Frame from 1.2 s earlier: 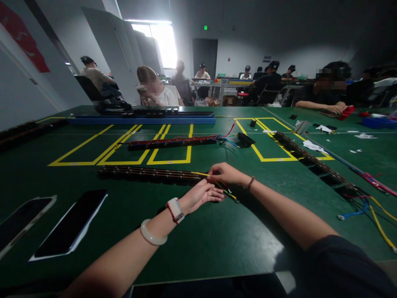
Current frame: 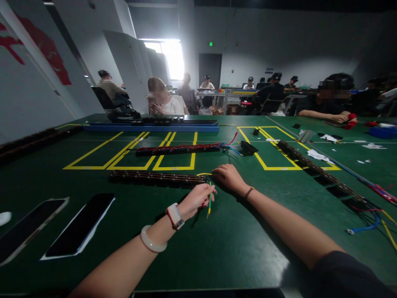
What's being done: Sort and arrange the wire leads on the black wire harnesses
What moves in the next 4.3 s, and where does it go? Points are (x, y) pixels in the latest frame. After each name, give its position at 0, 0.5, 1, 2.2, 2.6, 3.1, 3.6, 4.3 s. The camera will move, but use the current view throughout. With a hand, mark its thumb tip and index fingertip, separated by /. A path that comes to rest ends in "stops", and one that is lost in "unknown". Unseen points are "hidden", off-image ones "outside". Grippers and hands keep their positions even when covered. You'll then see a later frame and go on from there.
left hand: (216, 186)/(216, 194) (214, 195)/(209, 199) (216, 189)/(214, 197) (211, 187)/(216, 191) (212, 186)/(215, 190) (214, 187)/(215, 192) (215, 189)/(215, 193) (212, 187)/(208, 196)
right hand: (216, 176)/(213, 173) (212, 178)/(211, 174) (209, 185)/(210, 180) (212, 186)/(211, 187) (212, 190)/(216, 182) (214, 189)/(215, 192) (214, 174)/(216, 174) (214, 176)/(214, 176)

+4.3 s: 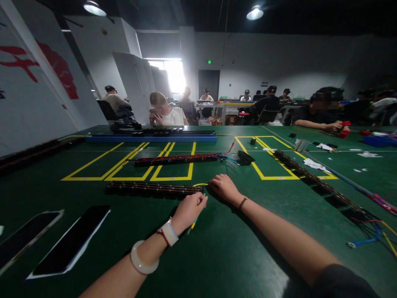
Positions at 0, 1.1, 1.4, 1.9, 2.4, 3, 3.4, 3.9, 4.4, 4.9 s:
left hand: (209, 198)/(205, 207) (212, 198)/(213, 205) (210, 200)/(215, 202) (206, 195)/(212, 202) (207, 197)/(210, 202) (211, 199)/(213, 205) (213, 199)/(213, 204) (211, 198)/(209, 204) (209, 205)/(204, 210) (208, 195)/(206, 207)
right hand: (211, 186)/(211, 186) (208, 193)/(210, 191) (210, 193)/(210, 193) (208, 198)/(208, 200) (207, 202)/(212, 200) (212, 184)/(217, 185) (210, 186)/(216, 185) (209, 186)/(212, 184) (209, 184)/(211, 184) (205, 195)/(207, 184)

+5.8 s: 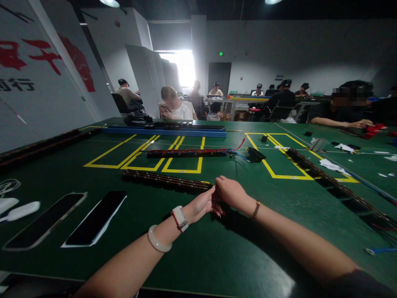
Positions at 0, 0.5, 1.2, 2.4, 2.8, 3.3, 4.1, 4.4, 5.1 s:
left hand: (217, 186)/(226, 198) (218, 192)/(223, 197) (222, 194)/(222, 200) (225, 206)/(216, 206) (224, 200)/(219, 204) (218, 188)/(221, 194) (219, 192)/(220, 195) (220, 195)/(221, 198) (215, 190)/(213, 199)
right hand: (218, 188)/(218, 187) (220, 191)/(220, 194) (223, 182)/(227, 182) (213, 191)/(213, 180) (218, 192)/(220, 190) (218, 185)/(218, 185) (222, 185)/(221, 185) (223, 181)/(218, 178) (221, 185)/(215, 181)

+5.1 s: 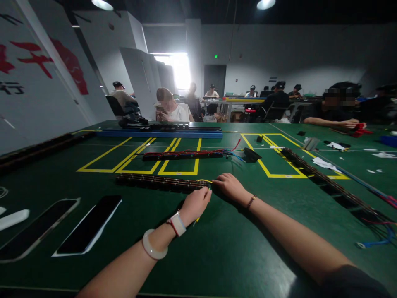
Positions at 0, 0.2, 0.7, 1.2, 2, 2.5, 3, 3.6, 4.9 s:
black wire harness with colored leads: (164, 183) (164, 183) (164, 183) (165, 183) (163, 183) (164, 183) (163, 183) (163, 184) (180, 158)
left hand: (211, 191)/(210, 200) (211, 198)/(208, 201) (221, 200)/(212, 210) (215, 191)/(220, 199) (212, 191)/(214, 196) (212, 189)/(218, 195) (217, 192)/(217, 199) (213, 199)/(208, 202) (205, 198)/(200, 206)
right hand: (218, 186)/(212, 182) (216, 185)/(211, 182) (211, 193)/(212, 183) (215, 188)/(215, 188) (212, 193)/(216, 194) (217, 189)/(222, 191) (216, 182)/(220, 183) (217, 179)/(215, 176) (211, 159)/(216, 155)

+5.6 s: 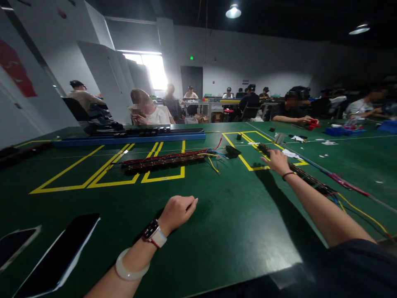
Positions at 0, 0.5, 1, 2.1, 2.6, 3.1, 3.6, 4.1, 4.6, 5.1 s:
black wire harness with colored leads: (293, 170) (295, 168) (282, 152) (139, 194) (136, 195) (138, 194) (138, 193) (140, 194) (139, 193) (143, 193)
left hand: (197, 202)/(192, 211) (197, 203)/(193, 210) (199, 204)/(194, 212) (204, 216)/(197, 224) (199, 198)/(199, 212) (198, 202)/(197, 201) (199, 198)/(201, 198) (198, 196)/(199, 202) (197, 195)/(198, 202) (199, 198)/(204, 204)
right hand: (263, 158)/(269, 152) (291, 171)/(296, 170) (283, 159)/(287, 156) (155, 198)/(152, 187) (199, 191)/(201, 183) (197, 202)/(202, 193) (197, 196)/(196, 192) (197, 204)/(197, 203) (199, 199)/(198, 203) (202, 187)/(208, 186)

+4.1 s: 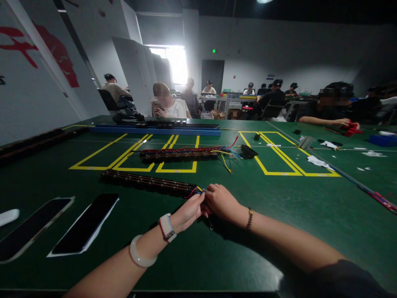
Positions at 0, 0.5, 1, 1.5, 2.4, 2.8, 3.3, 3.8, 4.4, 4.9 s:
left hand: (207, 193)/(208, 199) (206, 192)/(207, 199) (208, 195)/(213, 202) (209, 193)/(210, 200) (209, 202)/(211, 198) (209, 203)/(210, 207) (209, 197)/(206, 206) (205, 200)/(200, 204) (192, 184)/(191, 182) (200, 189)/(204, 177)
right hand: (205, 200)/(206, 199) (208, 196)/(206, 200) (212, 184)/(218, 184) (211, 202)/(207, 201) (190, 184)/(190, 182) (187, 185)/(186, 183) (212, 189)/(213, 189) (210, 183)/(212, 183) stops

